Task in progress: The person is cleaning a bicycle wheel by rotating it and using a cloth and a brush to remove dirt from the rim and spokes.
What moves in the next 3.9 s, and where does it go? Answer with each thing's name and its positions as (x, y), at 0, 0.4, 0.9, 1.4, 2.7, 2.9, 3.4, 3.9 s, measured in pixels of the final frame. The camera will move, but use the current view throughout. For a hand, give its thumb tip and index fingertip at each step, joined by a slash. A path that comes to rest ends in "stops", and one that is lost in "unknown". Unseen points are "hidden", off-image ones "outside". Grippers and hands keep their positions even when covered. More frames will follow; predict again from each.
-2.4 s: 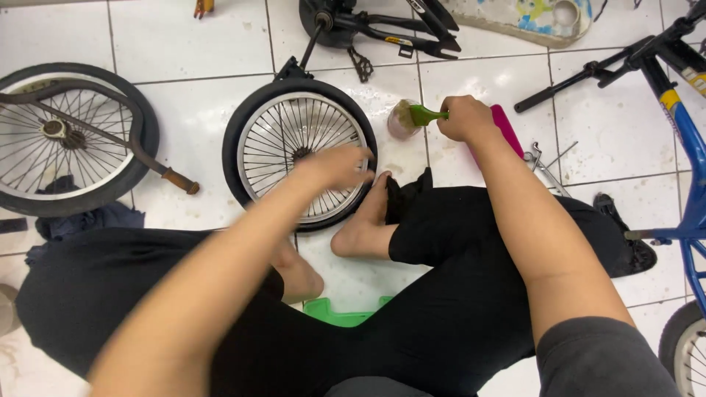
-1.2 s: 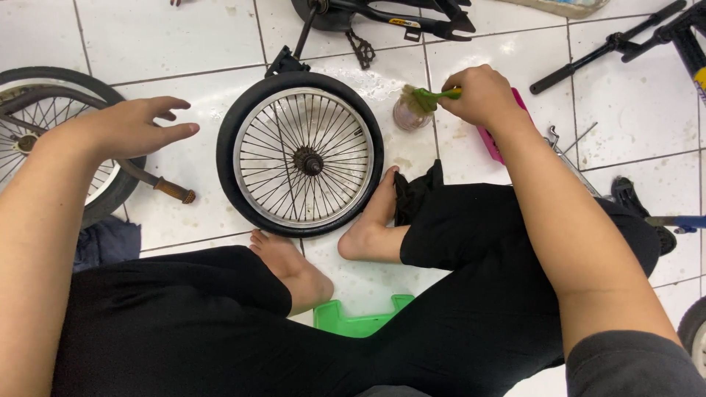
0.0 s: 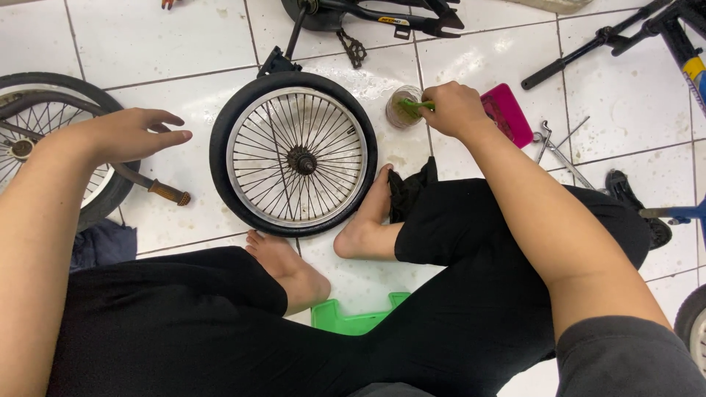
left hand: (192, 133)/(180, 126) (194, 136)/(181, 127) (194, 139)/(182, 129) (195, 138)/(182, 129) (191, 137)/(182, 127) (190, 137)/(181, 128) (176, 123)/(162, 110) (163, 133)/(150, 116)
right hand: (423, 109)/(428, 108) (426, 99)/(435, 97) (428, 99)/(436, 97) (426, 101)/(434, 97) (429, 96)/(429, 95) (429, 96)/(430, 94) (429, 92)/(432, 88) (433, 95)/(434, 95)

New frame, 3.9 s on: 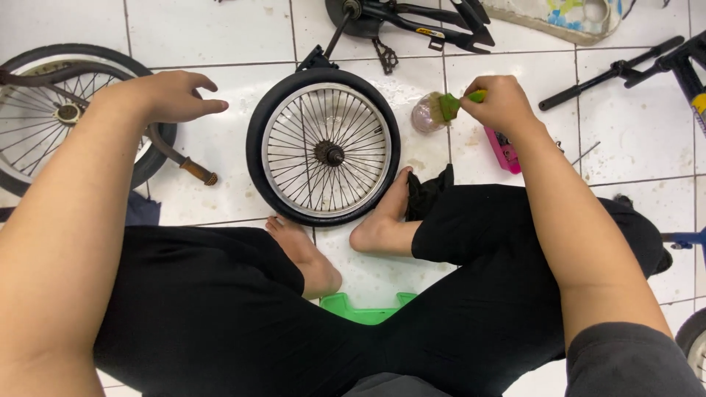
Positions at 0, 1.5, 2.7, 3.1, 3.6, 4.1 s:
green-handled paintbrush: (451, 104) (396, 130) (386, 161) (378, 174) (360, 198) (370, 191)
left hand: (225, 105)/(210, 90) (244, 133)/(230, 120) (243, 127)/(227, 115) stops
right hand: (465, 102)/(466, 101) (404, 129)/(405, 125) (391, 154)/(397, 160) (384, 168)/(394, 170) (375, 191)/(369, 188) (380, 183)/(381, 182)

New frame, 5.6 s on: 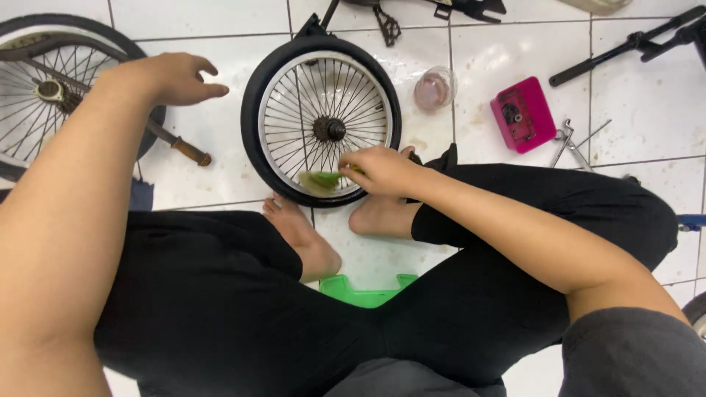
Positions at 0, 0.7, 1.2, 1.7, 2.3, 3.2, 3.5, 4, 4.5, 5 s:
green-handled paintbrush: (328, 179) (313, 194) (339, 191) (328, 177) (330, 157) (305, 178) (278, 184) (268, 175) (259, 155) (261, 137)
right hand: (341, 172)/(341, 171) (336, 194)/(333, 187) (348, 184)/(357, 184) (342, 173)/(342, 171) (345, 150)/(350, 151) (321, 174)/(323, 172) (302, 183)/(299, 180) (292, 176)/(291, 169) (286, 156)/(280, 148) (293, 136)/(284, 130)

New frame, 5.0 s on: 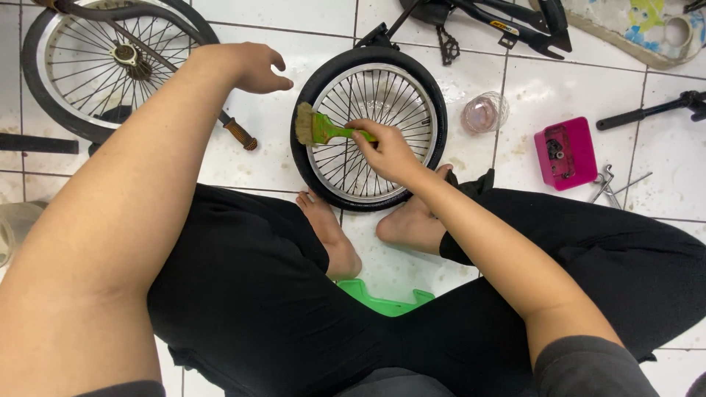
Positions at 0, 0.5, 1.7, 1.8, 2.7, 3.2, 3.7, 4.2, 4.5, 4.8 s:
green-handled paintbrush: (322, 129) (337, 121) (357, 102) (363, 103) (395, 88) (423, 80) (421, 68) (385, 69) (333, 120) (348, 99)
left hand: (291, 83)/(279, 65) (288, 79)/(276, 63) (289, 80)/(276, 66) (288, 78)/(277, 64) (317, 116)/(295, 99) (312, 112)/(300, 91) (334, 93)/(302, 90) (341, 84)/(306, 90) (326, 57)/(305, 101) (346, 72)/(309, 89)
right hand: (354, 133)/(344, 126) (363, 124)/(356, 121) (377, 122)/(371, 108) (381, 115)/(375, 104) (407, 103)/(405, 96) (438, 91)/(437, 89) (427, 91)/(428, 79) (393, 98)/(391, 85) (352, 142)/(343, 129) (370, 124)/(360, 109)

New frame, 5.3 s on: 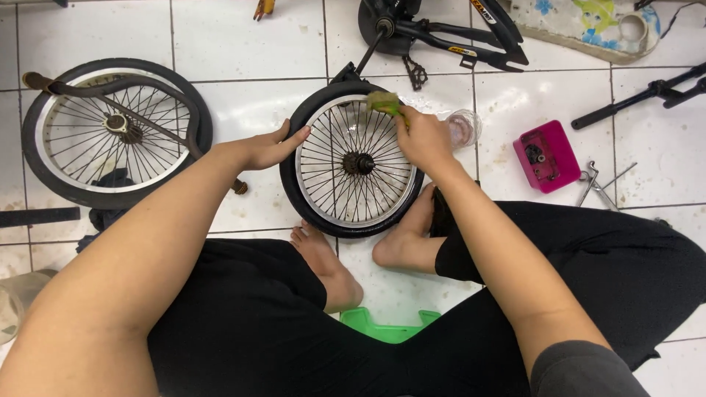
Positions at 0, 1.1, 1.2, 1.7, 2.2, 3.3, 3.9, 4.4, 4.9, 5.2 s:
green-handled paintbrush: (388, 107) (314, 171) (318, 168) (317, 197) (346, 122) (314, 186) (350, 215) (417, 165) (403, 114) (412, 157)
left hand: (313, 126)/(284, 126) (300, 112)/(284, 127) (302, 116)/(285, 127) (303, 114)/(286, 125) (299, 109)/(285, 133) (263, 162)/(274, 141) (276, 167)/(276, 141) (286, 154)/(274, 147) (286, 156)/(273, 152) (303, 161)/(279, 149)
right hand: (393, 118)/(394, 114) (337, 182)/(325, 171) (340, 180)/(328, 170) (336, 190)/(325, 184) (368, 129)/(366, 115) (333, 190)/(329, 183) (374, 215)/(366, 211) (429, 155)/(424, 155) (418, 128)/(414, 121) (426, 176)/(423, 161)

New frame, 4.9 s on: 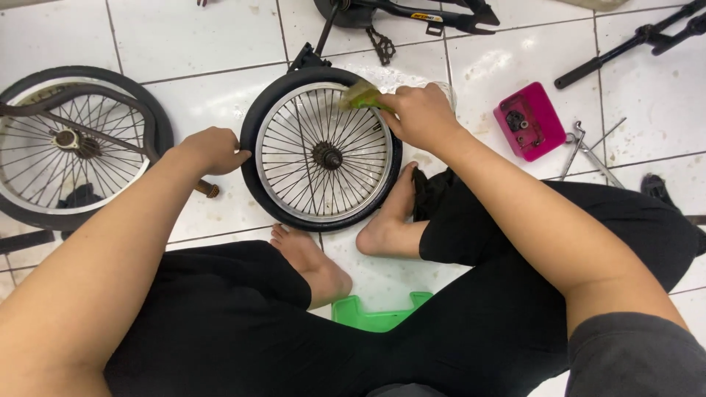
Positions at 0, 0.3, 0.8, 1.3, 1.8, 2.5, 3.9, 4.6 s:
green-handled paintbrush: (365, 98) (384, 141) (383, 124) (375, 185) (388, 131) (389, 158) (280, 154) (401, 149)
left hand: (247, 157)/(235, 153) (264, 161)/(239, 150) (268, 164)/(237, 148) (275, 150)/(240, 141) (266, 161)/(236, 141) (254, 178)/(235, 167) (247, 171)/(240, 142) (258, 173)/(242, 159)
right hand: (382, 112)/(378, 105) (400, 160)/(396, 144) (402, 131)/(399, 122) (383, 199)/(393, 199) (410, 142)/(412, 140) (405, 163)/(409, 164) (300, 162)/(300, 157) (409, 150)/(411, 146)

